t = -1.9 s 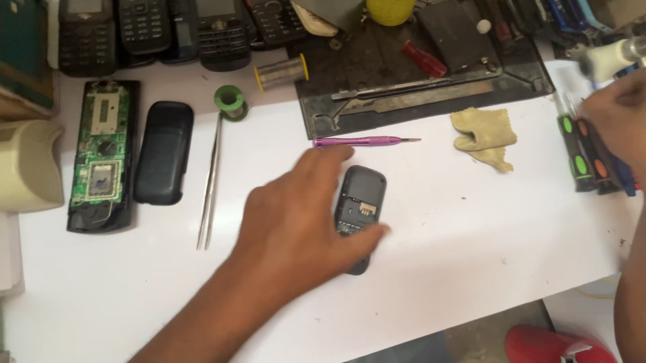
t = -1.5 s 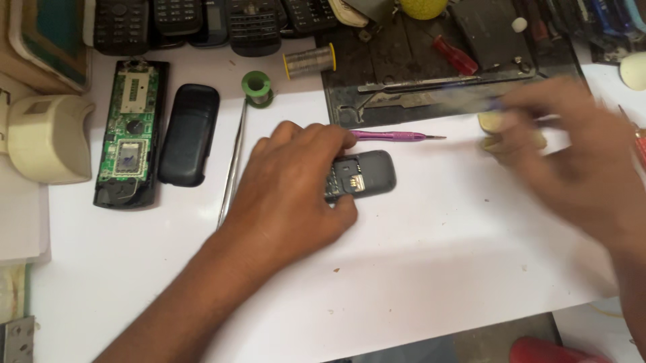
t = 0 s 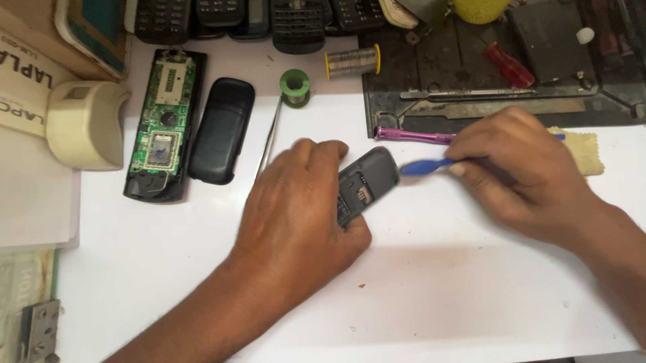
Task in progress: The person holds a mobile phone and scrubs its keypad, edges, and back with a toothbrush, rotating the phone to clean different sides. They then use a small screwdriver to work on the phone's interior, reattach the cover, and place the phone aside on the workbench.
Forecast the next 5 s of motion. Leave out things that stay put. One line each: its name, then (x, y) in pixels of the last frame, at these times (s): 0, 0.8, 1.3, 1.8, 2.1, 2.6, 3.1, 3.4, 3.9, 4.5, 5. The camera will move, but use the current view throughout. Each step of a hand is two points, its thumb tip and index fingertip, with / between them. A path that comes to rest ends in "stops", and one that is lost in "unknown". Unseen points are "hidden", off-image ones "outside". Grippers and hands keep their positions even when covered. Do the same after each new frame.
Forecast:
dark grey keypad phone without back cover: (355, 194) (371, 153) (362, 161) (348, 173) (348, 176) (346, 176) (349, 185) (364, 183) (379, 168) (369, 178) (369, 186)
blue toothbrush: (479, 153) (454, 135) (422, 181) (406, 212) (412, 198) (409, 201) (433, 154) (438, 158) (444, 164) (448, 189) (447, 181)
left hand: (352, 215)/(340, 148) (350, 145)/(385, 124) (338, 142)/(373, 116) (327, 130)/(360, 158) (330, 132)/(359, 159) (327, 129)/(354, 157) (342, 133)/(363, 170) (383, 176)/(388, 138) (395, 210)/(387, 105) (398, 221)/(393, 110) (393, 222)/(396, 120)
right hand: (458, 171)/(455, 157) (451, 136)/(453, 123) (425, 185)/(417, 173) (407, 217)/(401, 206) (415, 200)/(406, 190) (407, 205)/(401, 192) (425, 156)/(431, 143) (434, 159)/(437, 143) (445, 166)/(444, 149) (447, 180)/(448, 170) (448, 175)/(452, 161)

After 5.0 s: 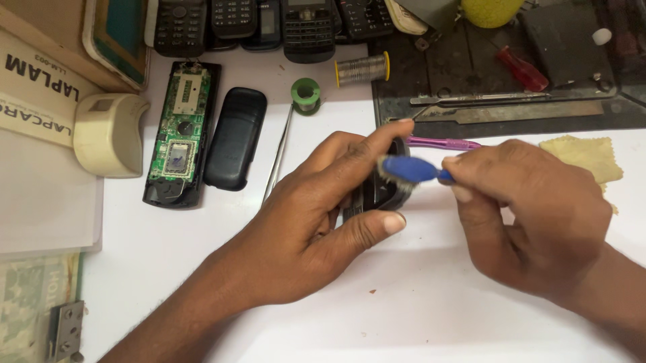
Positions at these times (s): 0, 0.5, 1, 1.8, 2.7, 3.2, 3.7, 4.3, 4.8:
dark grey keypad phone without back cover: (380, 187) (380, 183) (392, 185) (385, 167) (379, 152) (386, 147) (382, 157) (375, 174) (365, 172)
blue toothbrush: (457, 180) (455, 190) (457, 173) (433, 181) (428, 180) (471, 118) (429, 169) (457, 152) (422, 179)
left hand: (404, 222)/(406, 121) (401, 226)/(405, 123) (390, 220)/(428, 132) (385, 188)/(362, 173) (375, 185)/(347, 183) (380, 189)/(354, 180) (378, 190)/(347, 162) (375, 227)/(379, 161) (388, 236)/(371, 126)
right hand: (458, 175)/(463, 161) (455, 188)/(459, 175) (458, 171)/(463, 158) (430, 185)/(435, 171) (431, 186)/(435, 169) (471, 127)/(479, 115) (431, 173)/(432, 154) (446, 154)/(456, 136) (418, 184)/(420, 165)

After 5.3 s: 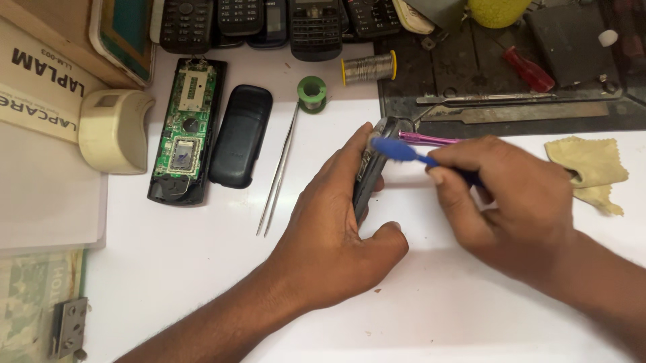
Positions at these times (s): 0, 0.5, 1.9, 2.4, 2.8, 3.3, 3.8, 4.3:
dark grey keypad phone without back cover: (372, 171) (371, 171) (376, 181) (379, 182) (380, 184) (379, 184) (374, 189) (385, 205)
blue toothbrush: (437, 164) (424, 188) (451, 186) (452, 173) (450, 168) (449, 170) (451, 171) (446, 183)
left hand: (392, 232)/(363, 130) (392, 229)/(359, 127) (375, 205)/(392, 137) (381, 204)/(398, 142) (385, 202)/(398, 147) (383, 202)/(395, 147) (401, 193)/(402, 161) (419, 221)/(422, 194)
right hand: (436, 170)/(443, 155) (424, 195)/(429, 179) (448, 194)/(457, 178) (451, 182)/(462, 165) (449, 176)/(460, 157) (447, 179)/(459, 160) (446, 180)/(459, 161) (442, 186)/(450, 168)

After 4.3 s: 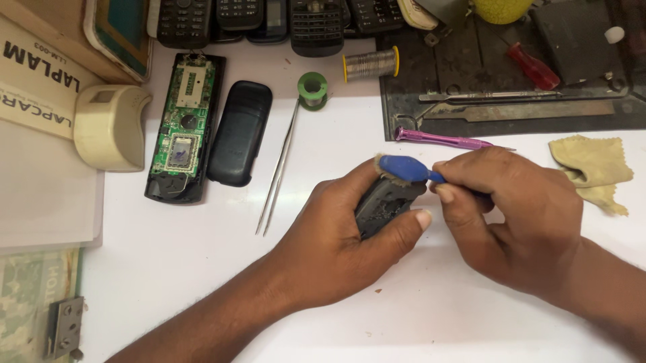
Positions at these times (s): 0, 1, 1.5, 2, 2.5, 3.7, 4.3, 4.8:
dark grey keypad phone without back cover: (386, 204) (373, 220) (361, 202) (359, 200) (366, 208) (369, 206) (371, 178) (375, 180)
blue toothbrush: (448, 182) (456, 170) (421, 215) (421, 212) (446, 176) (444, 181) (447, 179) (451, 177)
left hand: (420, 220)/(423, 193) (375, 147)/(394, 188) (356, 135)/(375, 149) (350, 131)/(377, 153) (363, 140)/(385, 173) (366, 143)/(380, 183) (415, 192)/(403, 163) (409, 201)/(408, 139)
right hand: (444, 185)/(452, 167) (448, 176)/(461, 161) (420, 224)/(417, 211) (422, 219)/(418, 203) (438, 183)/(448, 167) (437, 185)/(444, 171) (446, 185)/(453, 168) (452, 183)/(458, 166)

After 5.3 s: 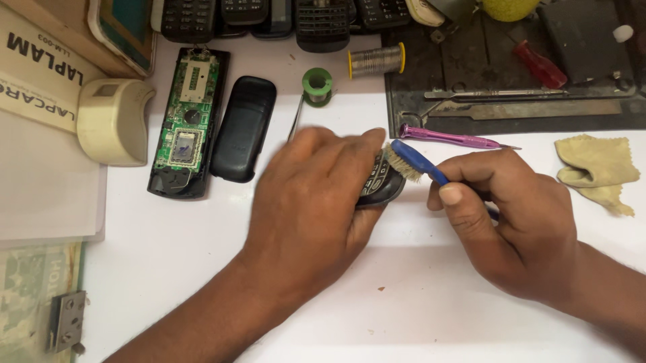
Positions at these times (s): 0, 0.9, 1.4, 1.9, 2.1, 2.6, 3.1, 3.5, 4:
dark grey keypad phone without back cover: (371, 183) (363, 180) (364, 184) (368, 195) (364, 191) (367, 193) (382, 202) (377, 182) (377, 173)
blue toothbrush: (445, 182) (438, 194) (439, 199) (442, 205) (440, 198) (439, 188) (433, 171) (447, 159) (427, 206)
left hand: (378, 195)/(376, 135) (354, 201)/(359, 122) (356, 202)/(359, 126) (360, 215)/(365, 138) (348, 218)/(354, 142) (352, 228)/(356, 145) (376, 214)/(376, 145) (391, 199)/(387, 134) (368, 236)/(389, 111)
right hand: (447, 192)/(453, 178) (443, 206)/(446, 187) (443, 209)/(443, 195) (450, 214)/(442, 202) (444, 207)/(444, 195) (445, 199)/(444, 184) (434, 187)/(439, 168) (443, 177)/(453, 159) (418, 216)/(423, 198)

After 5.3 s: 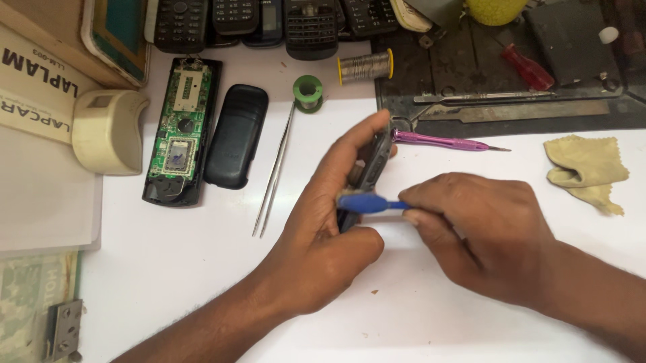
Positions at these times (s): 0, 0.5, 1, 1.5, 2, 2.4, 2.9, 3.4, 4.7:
dark grey keypad phone without back cover: (366, 178) (366, 190) (366, 181) (363, 193) (361, 197) (360, 195) (352, 207) (351, 220) (335, 201)
blue toothbrush: (412, 206) (435, 170) (408, 211) (430, 181) (422, 171) (420, 173) (423, 170) (424, 172) (406, 215)
left hand: (363, 243)/(377, 120) (367, 229)/(389, 128) (360, 224)/(383, 131) (365, 231)/(394, 138) (353, 232)/(391, 159) (357, 230)/(398, 171) (353, 214)/(396, 175) (358, 153)/(380, 173) (334, 137)/(359, 156)
right hand: (413, 215)/(414, 199) (433, 181)/(441, 163) (410, 220)/(412, 205) (429, 191)/(433, 172) (423, 187)/(425, 168) (421, 188)/(421, 171) (424, 187)/(427, 167) (425, 189)/(427, 169) (409, 225)/(401, 203)

